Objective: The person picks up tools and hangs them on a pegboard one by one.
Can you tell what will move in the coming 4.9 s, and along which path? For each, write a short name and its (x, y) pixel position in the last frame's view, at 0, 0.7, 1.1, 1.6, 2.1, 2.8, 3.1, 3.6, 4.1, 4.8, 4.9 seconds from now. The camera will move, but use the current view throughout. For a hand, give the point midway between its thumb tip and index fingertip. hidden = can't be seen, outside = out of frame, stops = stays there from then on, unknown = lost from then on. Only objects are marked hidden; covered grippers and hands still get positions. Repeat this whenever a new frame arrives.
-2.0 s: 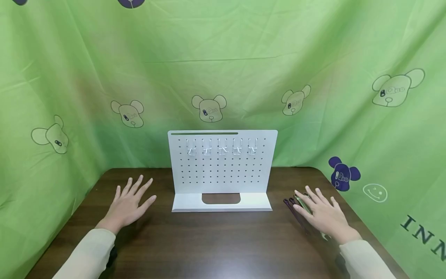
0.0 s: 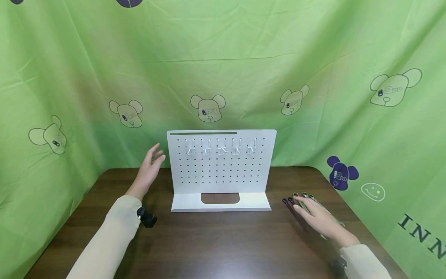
left hand: (173, 148) (180, 134) (184, 131) stops
right hand: (306, 201) (308, 202) (309, 203) (308, 207) (306, 213) (306, 215) (305, 216) (306, 216) (306, 213) (303, 210) (302, 208)

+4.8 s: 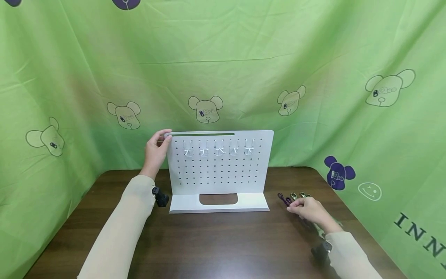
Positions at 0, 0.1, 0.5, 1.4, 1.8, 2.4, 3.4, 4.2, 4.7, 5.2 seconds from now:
small dark purple wrench: (291, 209) (289, 208) (281, 205) (245, 197) (230, 193) (210, 189) (192, 174) (190, 173) (189, 171) (189, 169)
right hand: (301, 209) (300, 208) (289, 205) (254, 196) (239, 192) (220, 186) (200, 171) stops

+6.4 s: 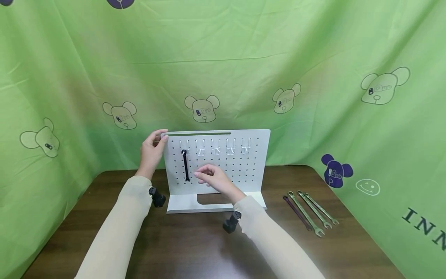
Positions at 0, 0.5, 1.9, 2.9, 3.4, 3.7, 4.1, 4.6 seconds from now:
right hand: (207, 173) (217, 178) (268, 190) (308, 204) (307, 210) stops

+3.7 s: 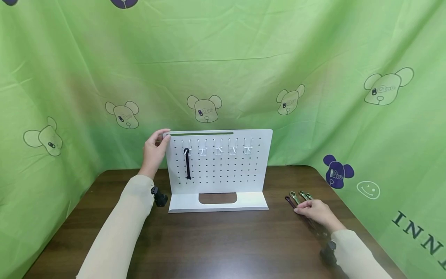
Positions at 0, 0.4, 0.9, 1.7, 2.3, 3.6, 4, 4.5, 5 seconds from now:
larger purple wrench: (299, 212) (298, 212) (298, 212) (299, 212) (298, 211) (272, 201) (260, 197) (243, 192) (230, 189)
right hand: (308, 211) (307, 210) (307, 210) (308, 210) (307, 212) (280, 198) (268, 193) (252, 190) (239, 185)

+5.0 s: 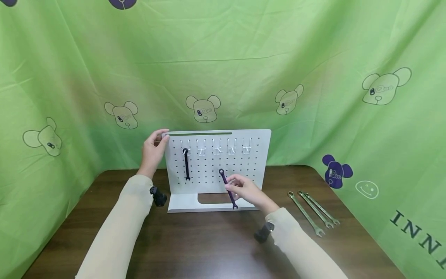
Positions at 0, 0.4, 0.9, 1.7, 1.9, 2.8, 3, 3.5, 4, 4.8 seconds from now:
larger purple wrench: (229, 189) (216, 183) (207, 175) (205, 172) (205, 172) (201, 169) (201, 169) (202, 168) stops
right hand: (237, 185) (226, 179) (217, 171) (214, 167) (213, 167) (212, 166) (212, 166) (213, 166) (216, 168) (224, 176)

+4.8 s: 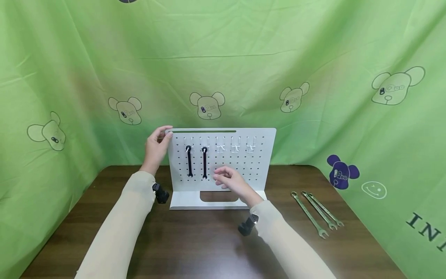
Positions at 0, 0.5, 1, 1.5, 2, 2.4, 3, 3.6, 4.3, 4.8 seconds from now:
right hand: (227, 175) (236, 182) (249, 186) (269, 190) (291, 195) (305, 199) (316, 204) (319, 209) (316, 211) (316, 213)

